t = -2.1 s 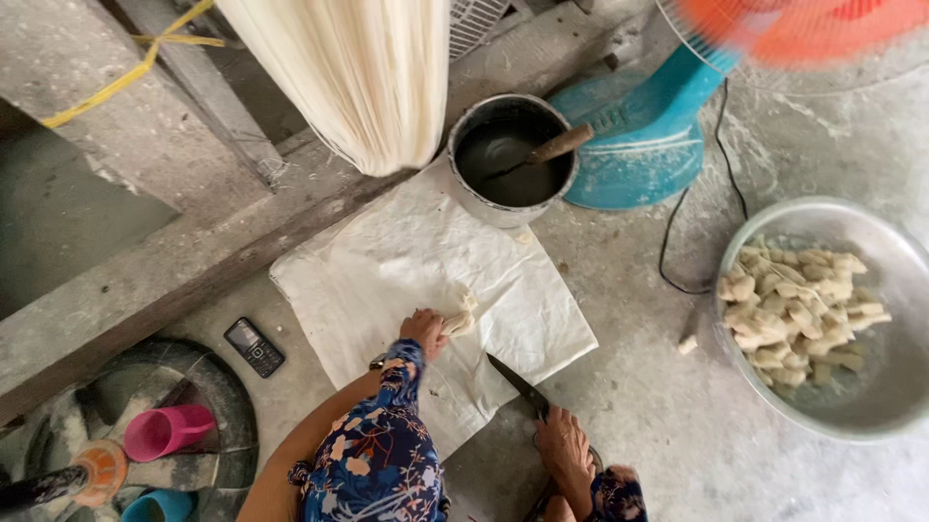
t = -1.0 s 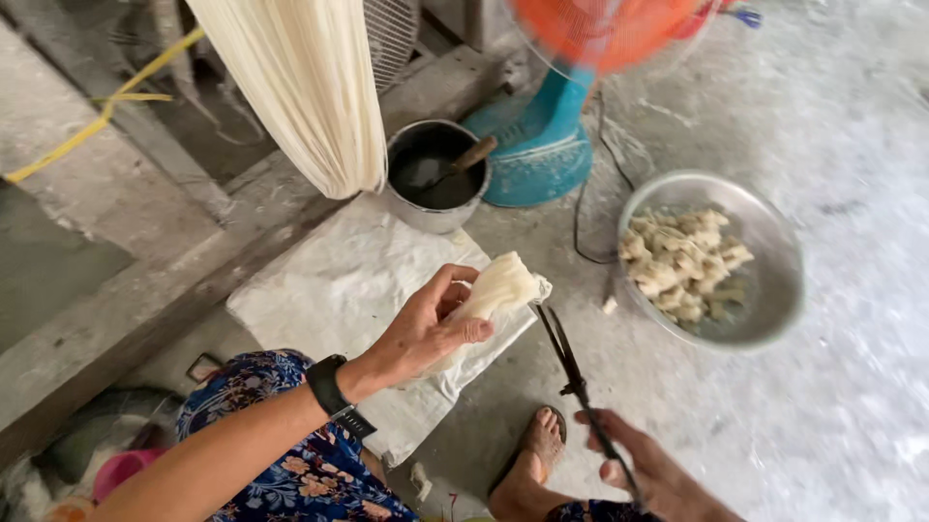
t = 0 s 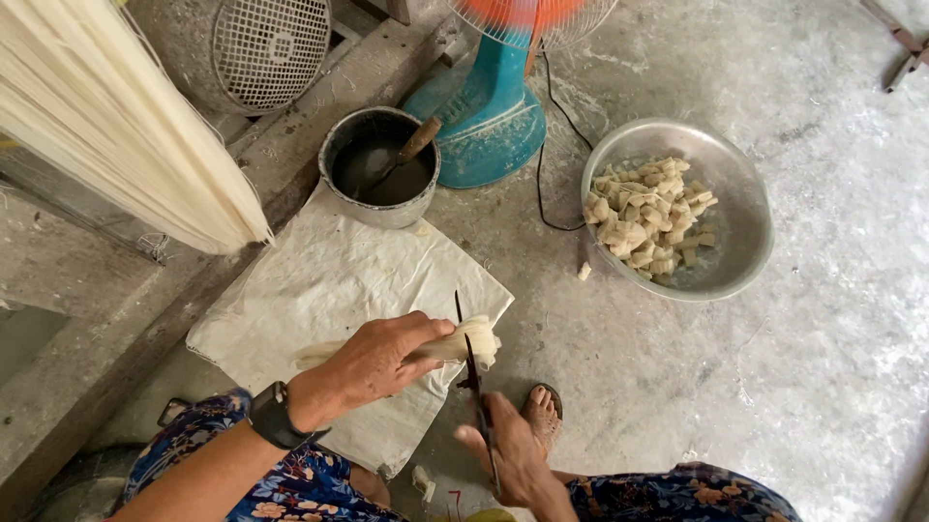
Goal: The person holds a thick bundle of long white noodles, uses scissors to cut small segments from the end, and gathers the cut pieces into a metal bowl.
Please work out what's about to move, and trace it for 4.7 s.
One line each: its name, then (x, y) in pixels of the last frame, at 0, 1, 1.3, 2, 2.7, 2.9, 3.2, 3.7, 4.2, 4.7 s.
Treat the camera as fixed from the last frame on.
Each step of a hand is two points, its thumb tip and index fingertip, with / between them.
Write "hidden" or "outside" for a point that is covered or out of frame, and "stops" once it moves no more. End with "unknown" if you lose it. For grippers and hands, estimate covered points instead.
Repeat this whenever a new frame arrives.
large black scissors: (475, 384) (461, 400) (465, 399) (457, 404) (472, 403) (461, 410) (467, 404) (465, 408) (467, 403) (463, 410)
short white noodle bundle: (436, 345) (400, 324) (436, 370) (426, 333) (421, 330) (431, 345) (444, 357) (414, 325) (445, 359) (438, 321)
left hand: (438, 369)/(454, 336) (418, 334)/(415, 322) (446, 393)/(450, 380) (426, 351)/(431, 337) (422, 341)/(426, 335) (432, 355)/(439, 348) (453, 370)/(460, 352) (415, 330)/(426, 316) (444, 384)/(444, 356) (424, 342)/(431, 327)
right hand: (455, 431)/(483, 434) (451, 456)/(448, 439) (445, 454)/(453, 421) (452, 468)/(447, 427) (461, 452)/(466, 460) (445, 468)/(455, 422) (451, 435)/(462, 455) (455, 464)/(442, 461) (449, 441)/(458, 465) (452, 461)/(442, 449)

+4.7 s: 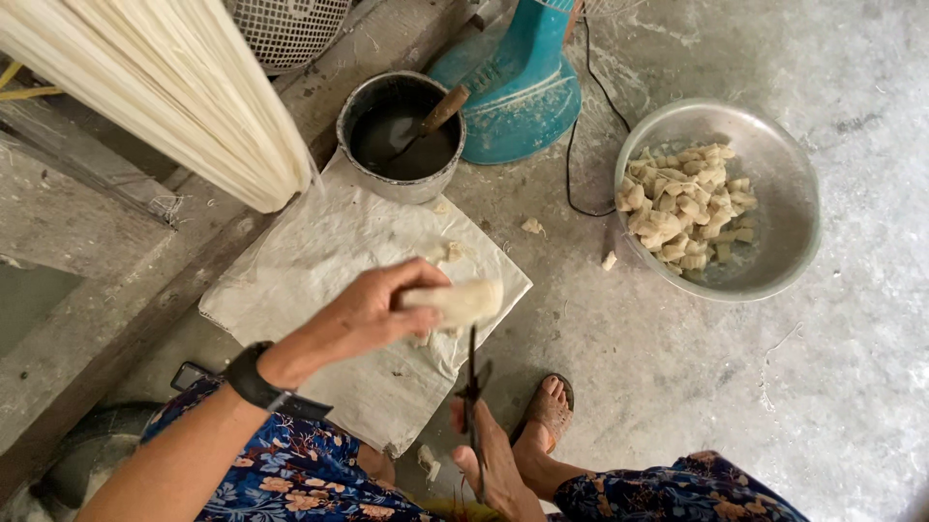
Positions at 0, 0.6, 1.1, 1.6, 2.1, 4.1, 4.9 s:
large black scissors: (473, 394) (485, 384) (473, 391) (481, 387) (472, 396) (604, 411) (604, 411)
short white noodle bundle: (453, 304) (465, 344) (466, 311) (479, 339) (478, 318) (400, 313) hidden
left hand: (437, 326)/(445, 310) (460, 357)/(473, 337) (459, 324)/(460, 308) (478, 358)/(476, 337) (464, 328)/(466, 313) (412, 338)/(400, 316) (435, 263)/(428, 249)
right hand: (459, 446)/(449, 430) (463, 425)/(477, 449) (461, 449)/(450, 431) (464, 421)/(471, 443) (462, 454)/(456, 429) unknown

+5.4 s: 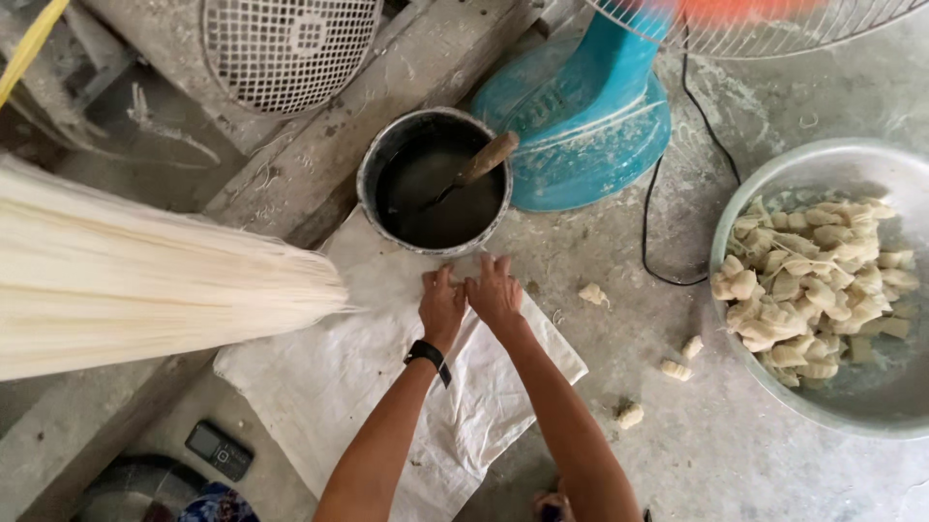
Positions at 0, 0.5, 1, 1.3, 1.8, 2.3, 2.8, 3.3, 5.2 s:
small noodle piece: (592, 294) (572, 285) (626, 299) hidden hidden hidden hidden hidden hidden
left hand: (464, 289)/(455, 265) (473, 297)/(467, 282) (608, 302)/(603, 297) (798, 295)/(756, 269) (427, 431)/(393, 408) (453, 483)/(457, 472) (452, 476)/(450, 469) (450, 479)/(451, 471) outside
right hand: (462, 284)/(480, 257) (559, 295)/(575, 291) (611, 294)/(624, 295) (808, 318)/(840, 306) (723, 388)/(730, 378) (684, 384)/(683, 381) (610, 408)/(625, 395) (728, 292)/(766, 260) unknown

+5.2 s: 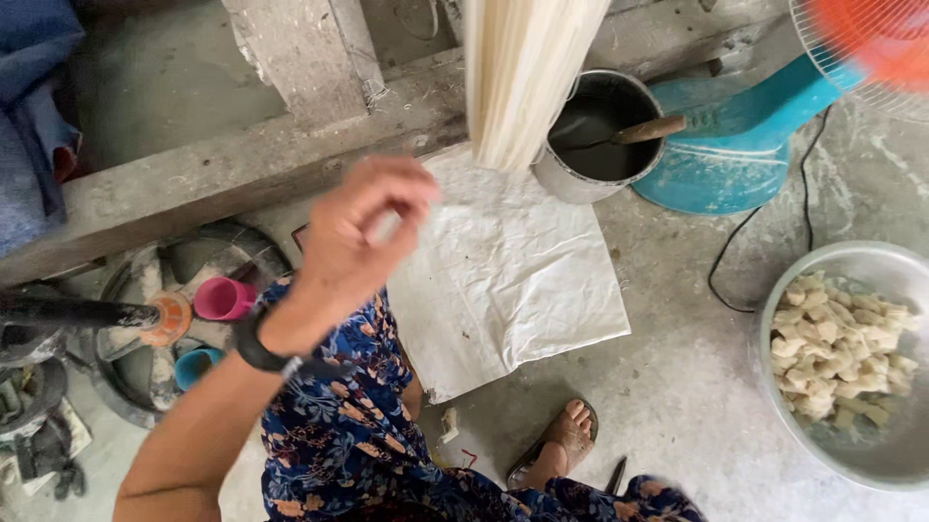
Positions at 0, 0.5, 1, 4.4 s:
thick bundle of long white noodles: (530, 75) (530, 75) (530, 75) (576, 3)
left hand: (416, 228)/(438, 206) (553, 345)/(566, 334) (588, 392)/(609, 357) (599, 99)/(583, 92)

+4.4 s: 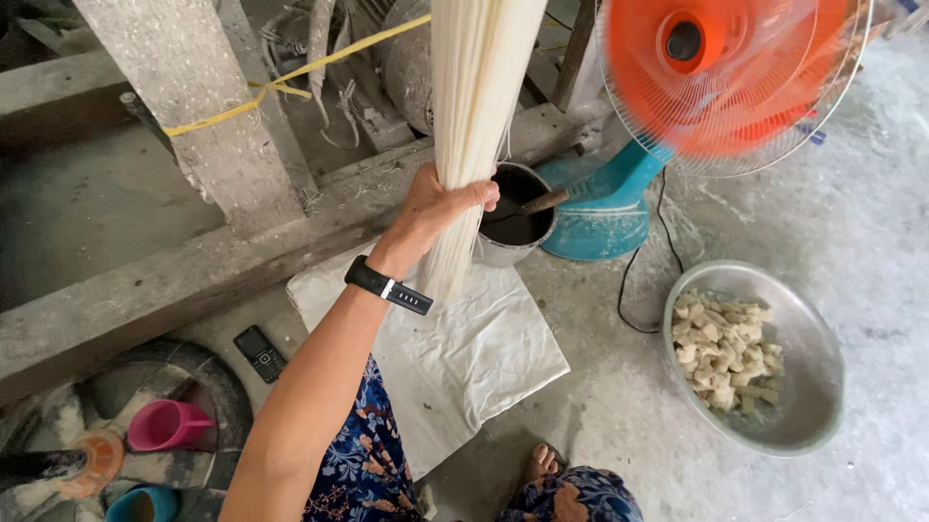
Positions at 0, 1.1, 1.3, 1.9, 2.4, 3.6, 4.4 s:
large black scissors: hidden (512, 399) (512, 399) (513, 401) (516, 398) (555, 334) (521, 218)
thick bundle of long white noodles: (472, 130) (486, 133) (485, 141) (485, 137) (486, 137) (484, 122) (476, 85)
left hand: (503, 195)/(490, 191) (512, 182)/(504, 187) (512, 187)/(501, 191) (511, 185)/(504, 197) (513, 180)/(506, 183) (514, 173)/(495, 167) (497, 192)/(483, 179)
right hand: (520, 500)/(540, 514) (504, 431)/(520, 443) (500, 424)/(517, 435) (506, 433)/(521, 441) (504, 428)/(519, 439) (560, 364)/(577, 367) (515, 240)/(537, 232)

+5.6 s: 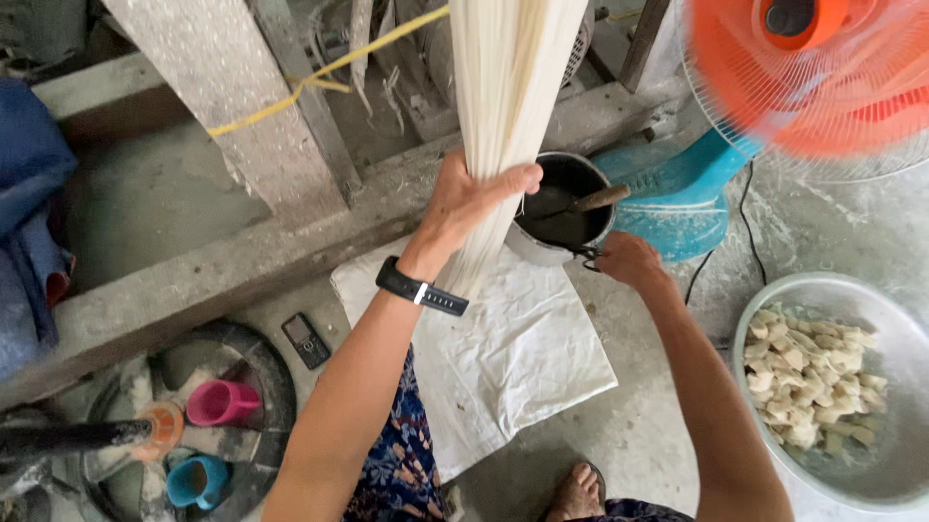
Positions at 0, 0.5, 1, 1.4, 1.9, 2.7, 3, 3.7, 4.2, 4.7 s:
large black scissors: (575, 251) (608, 267) (609, 267) (663, 236) (600, 225) (527, 204) (523, 214) (592, 352) (636, 463) hidden
thick bundle of long white noodles: (505, 123) (499, 146) (517, 131) (523, 118) (528, 101) (523, 71) (552, 69) (506, 30) (506, 30) hidden
length of white noodle strands: hidden hidden hidden hidden hidden hidden hidden (507, 262) (652, 374) outside
left hand: (544, 179)/(525, 166) (543, 187)/(522, 173) (554, 191)/(536, 180) (549, 201)/(535, 193) (539, 216)/(531, 202) (537, 239)/(518, 246) (523, 263)/(526, 257) (544, 288)/(536, 283) (692, 409)/(674, 389) outside/(825, 515)
right hand: (591, 263)/(601, 259) (599, 301)/(635, 300) (597, 301)/(627, 310) (652, 295)/(664, 291) (614, 315)/(657, 242) (591, 241)/(629, 228) (582, 258)/(623, 234) (592, 383)/(614, 388) (608, 410)/(625, 362) outside/(717, 508)

